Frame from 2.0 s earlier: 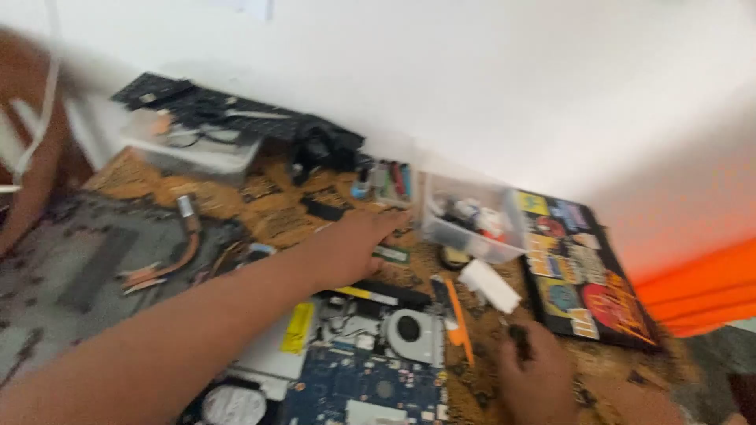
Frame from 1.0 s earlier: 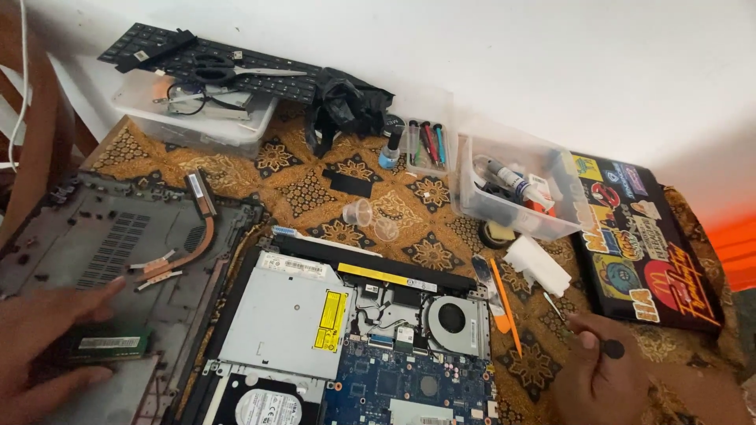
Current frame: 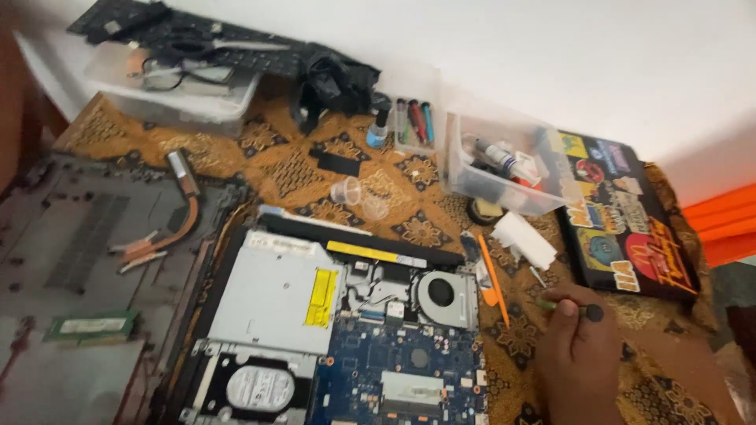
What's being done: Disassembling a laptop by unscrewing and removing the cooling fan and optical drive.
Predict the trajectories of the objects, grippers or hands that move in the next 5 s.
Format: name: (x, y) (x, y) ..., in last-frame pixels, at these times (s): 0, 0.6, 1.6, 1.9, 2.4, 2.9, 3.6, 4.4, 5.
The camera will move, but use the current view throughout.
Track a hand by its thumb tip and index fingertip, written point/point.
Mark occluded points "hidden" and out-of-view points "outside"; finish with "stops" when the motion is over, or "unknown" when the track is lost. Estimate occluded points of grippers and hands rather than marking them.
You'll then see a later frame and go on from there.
green precision screwdriver: (559, 306) (430, 254) (427, 283) (421, 283) (408, 289) (415, 279) (419, 277) (415, 276) (422, 275)
right hand: (569, 295)/(551, 291) (421, 258)/(414, 271) (416, 287)/(409, 285) (405, 291)/(411, 278) (413, 300)/(422, 263) (417, 288)/(425, 263) (415, 277)/(396, 286) (404, 290)/(404, 270) (411, 279)/(404, 271)

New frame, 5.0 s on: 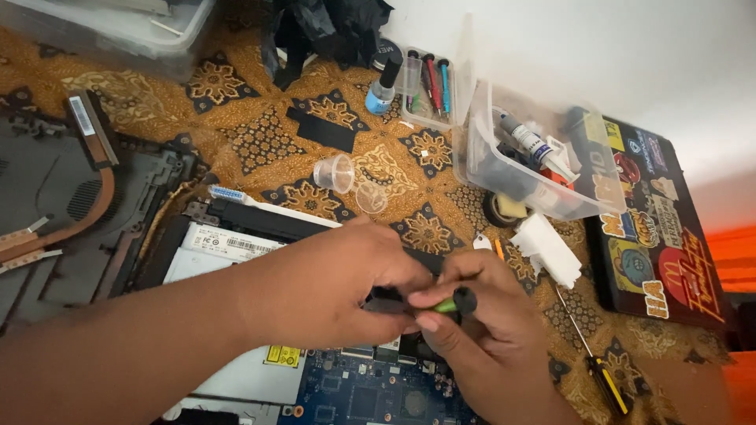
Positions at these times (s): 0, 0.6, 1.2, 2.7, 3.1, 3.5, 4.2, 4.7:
green precision screwdriver: (443, 305) (433, 311) (427, 310) (437, 311) (440, 305) (434, 309) (464, 294) (458, 301)
left hand: (418, 327)/(369, 321) (421, 336)/(387, 325) (371, 340)/(420, 267) (385, 339)/(384, 326) (381, 336)/(388, 329) (385, 332)/(389, 330) (395, 329)/(393, 329) (397, 330)/(393, 334)
right hand: (428, 311)/(418, 294) (426, 318)/(423, 297) (437, 314)/(461, 274) (441, 302)/(442, 289) (460, 303)/(468, 274) (435, 313)/(429, 286) (475, 303)/(469, 270) (461, 308)/(496, 272)

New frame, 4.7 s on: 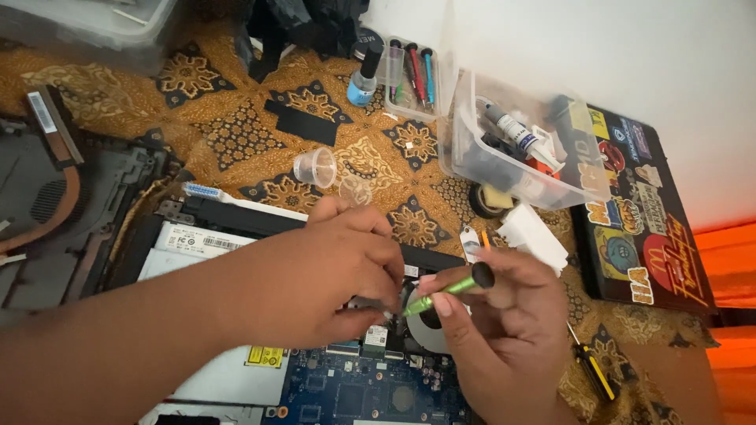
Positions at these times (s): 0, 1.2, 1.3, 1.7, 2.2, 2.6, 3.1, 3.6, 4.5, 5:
green precision screwdriver: (444, 294) (421, 307) (418, 307) (419, 307) (420, 300) (420, 300) (439, 296) (477, 278) (468, 280) (482, 279)
left hand: (383, 325)/(379, 329) (368, 339)/(388, 303) (369, 339)/(390, 304) (401, 330)/(395, 335) (409, 332)/(362, 316) (405, 330)/(362, 314) (409, 324)/(372, 324) (400, 320)/(385, 298) (328, 187)/(335, 190) (329, 231)/(307, 245)
right hand: (447, 301)/(481, 263) (431, 314)/(449, 278) (430, 320)/(445, 289) (422, 313)/(434, 291) (417, 310)/(403, 290) (404, 312)/(403, 279) (419, 304)/(425, 270) (479, 273)/(489, 250) (469, 276)/(474, 265) (477, 277)/(474, 264)

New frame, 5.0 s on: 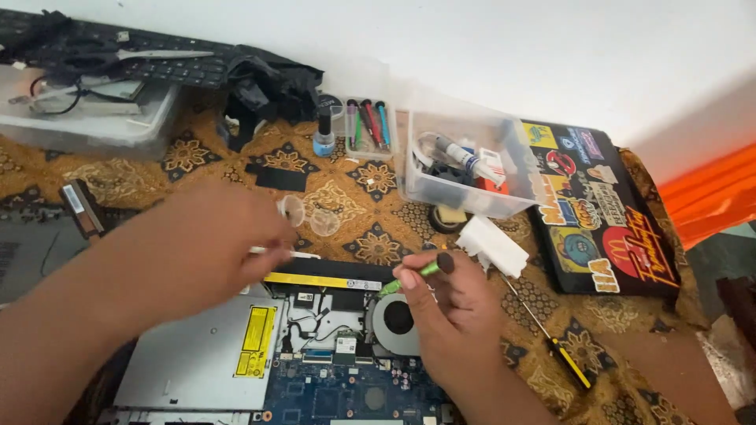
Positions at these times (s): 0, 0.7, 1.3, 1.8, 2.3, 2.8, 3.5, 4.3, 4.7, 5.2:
green precision screwdriver: (412, 277) (405, 280) (401, 282) (398, 282) (413, 281) (423, 267) (386, 321) (376, 323) (381, 337) (488, 216)
small Wi-Fi card with white label: (345, 348) (348, 352) (349, 350) (350, 346) (233, 332) outside outside outside hidden hidden
left hand: (288, 255)/(274, 270) (358, 346)/(327, 355) (352, 335)/(335, 347) (349, 331)/(330, 346) (221, 320)/(213, 327) outside unknown
right hand: (407, 276)/(406, 266) (402, 277)/(399, 266) (396, 281)/(394, 266) (393, 280)/(389, 266) (405, 280)/(402, 266) (412, 268)/(400, 255) (360, 333)/(404, 345) (364, 339)/(390, 347) (370, 346)/(393, 357) (499, 197)/(472, 221)

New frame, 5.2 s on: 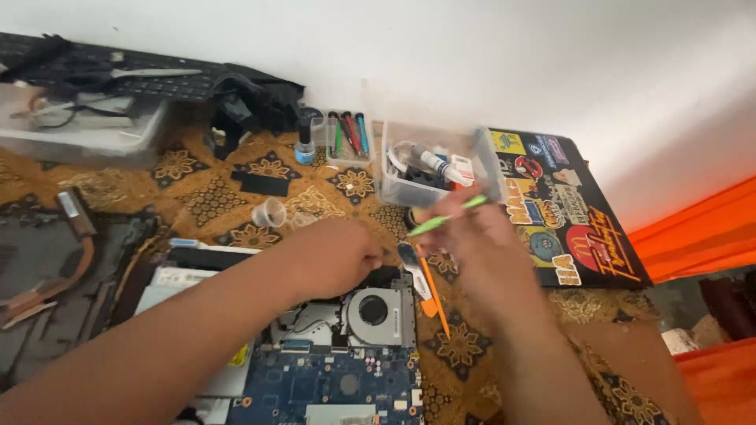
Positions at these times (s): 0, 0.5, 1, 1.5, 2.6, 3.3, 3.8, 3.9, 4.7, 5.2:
green precision screwdriver: (444, 217) (418, 242) (406, 249) (403, 250) (402, 248) (403, 255) (402, 243) (402, 245) (399, 247) (407, 249)
left hand: (373, 263)/(355, 277) (380, 268)/(390, 270) (377, 267)/(390, 269) (379, 266)/(388, 269) (391, 268)/(392, 273) (395, 277)/(386, 274) (400, 277)/(372, 266) (397, 271)/(374, 265) (397, 275)/(369, 265) (396, 270)/(364, 266)
right hand: (454, 200)/(431, 222) (415, 246)/(432, 210) (408, 254)/(421, 226) (405, 255)/(420, 226) (405, 258)/(406, 235) (396, 254)/(392, 259) (393, 254)/(413, 225) (396, 253)/(410, 228) (389, 262)/(397, 249) (396, 256)/(396, 248)

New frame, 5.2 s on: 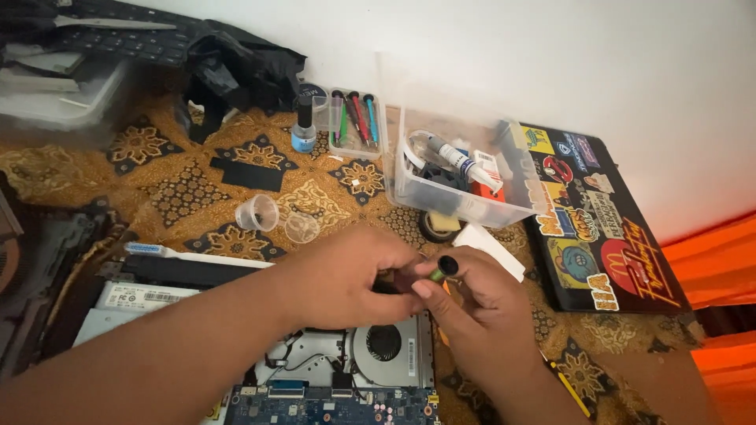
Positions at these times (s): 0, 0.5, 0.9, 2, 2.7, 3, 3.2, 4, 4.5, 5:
green precision screwdriver: (437, 274) (443, 269) (463, 259) (483, 247) (487, 250) (453, 268) (439, 289) (402, 320) (408, 300) (400, 298)
left hand: (422, 300)/(382, 293) (424, 298)/(407, 295) (403, 269)/(425, 272) (311, 195)/(304, 211) (281, 222)/(302, 226) (364, 275)/(391, 279) (382, 300)/(400, 291) (375, 295)/(396, 286) stops
right hand: (423, 283)/(422, 271) (434, 277)/(427, 259) (469, 257)/(466, 240) (498, 239)/(492, 229) (498, 242)/(488, 236) (461, 266)/(462, 257) (454, 287)/(459, 258) (414, 318)/(410, 294) (421, 302)/(423, 274) (413, 300)/(415, 272)

